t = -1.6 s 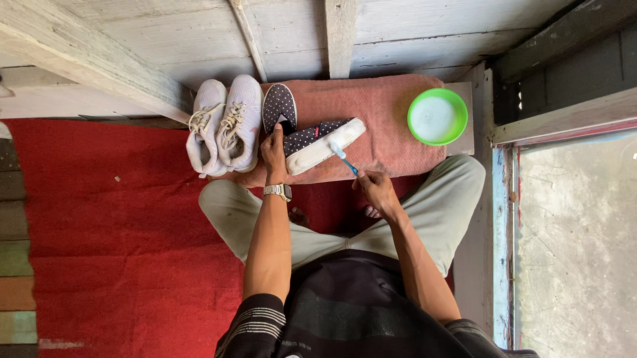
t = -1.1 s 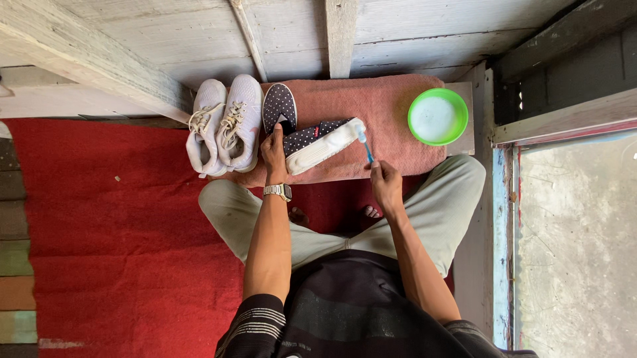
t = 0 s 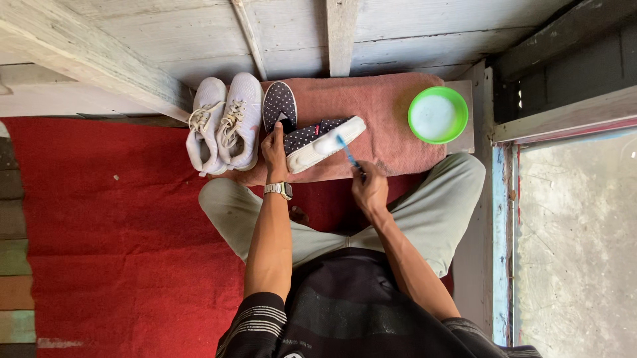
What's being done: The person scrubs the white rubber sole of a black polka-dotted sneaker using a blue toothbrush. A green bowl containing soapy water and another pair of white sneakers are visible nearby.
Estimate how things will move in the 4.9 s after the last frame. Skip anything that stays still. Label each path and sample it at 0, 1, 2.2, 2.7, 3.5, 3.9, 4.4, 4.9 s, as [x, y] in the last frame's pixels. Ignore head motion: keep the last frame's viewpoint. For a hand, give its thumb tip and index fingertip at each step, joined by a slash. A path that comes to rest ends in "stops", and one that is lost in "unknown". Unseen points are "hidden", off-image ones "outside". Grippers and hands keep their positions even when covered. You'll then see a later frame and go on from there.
blue toothbrush: [351, 157] [359, 153] [332, 165] [336, 165] [340, 165] [348, 161] [341, 162] [342, 163]
right hand: [351, 170]/[352, 165] [360, 166]/[362, 160] [341, 176]/[341, 172] [343, 177]/[342, 174] [349, 178]/[349, 173] [354, 173]/[355, 169] [349, 174]/[350, 169] [349, 175]/[349, 171]

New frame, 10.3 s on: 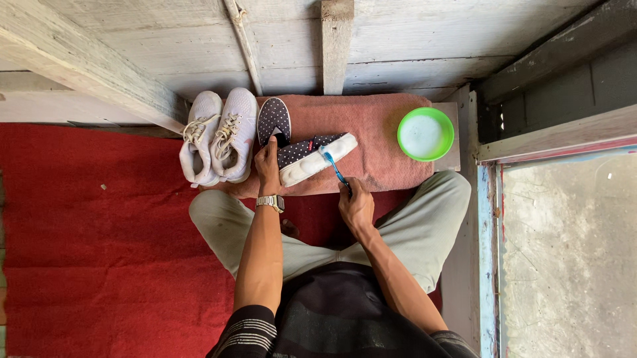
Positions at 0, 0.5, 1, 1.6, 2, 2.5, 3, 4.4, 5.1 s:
blue toothbrush: [337, 172] [340, 172] [348, 170] [333, 176] [355, 168] [347, 172] [342, 173] [344, 173] [351, 170]
right hand: [342, 184]/[343, 183] [343, 184]/[344, 182] [351, 182]/[353, 179] [341, 187]/[341, 185] [356, 178]/[358, 176] [350, 183]/[352, 179] stops

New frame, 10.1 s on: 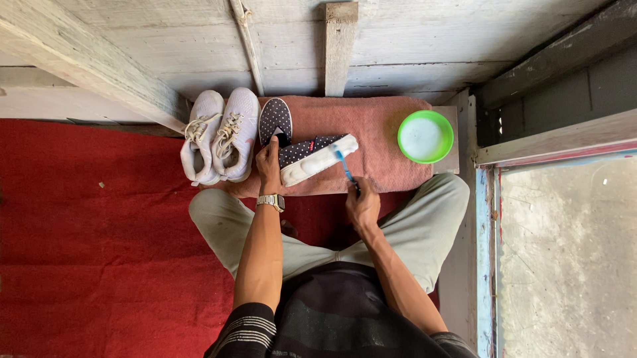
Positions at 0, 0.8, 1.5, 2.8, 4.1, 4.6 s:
blue toothbrush: [347, 172] [357, 166] [350, 172] [358, 166] [341, 172] [354, 170]

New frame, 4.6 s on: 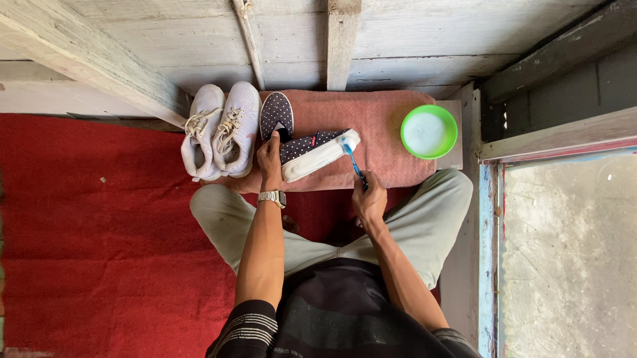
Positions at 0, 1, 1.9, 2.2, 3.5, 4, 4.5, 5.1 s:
blue toothbrush: [355, 166] [334, 173] [357, 165] [327, 175] [329, 176] [325, 176] [340, 171] [336, 173]
right hand: [356, 177]/[358, 173] [338, 186]/[337, 181] [358, 177]/[359, 174] [333, 188]/[333, 184] [332, 189]/[333, 185] [330, 189]/[331, 185] [346, 182]/[347, 177] [341, 184]/[342, 179]

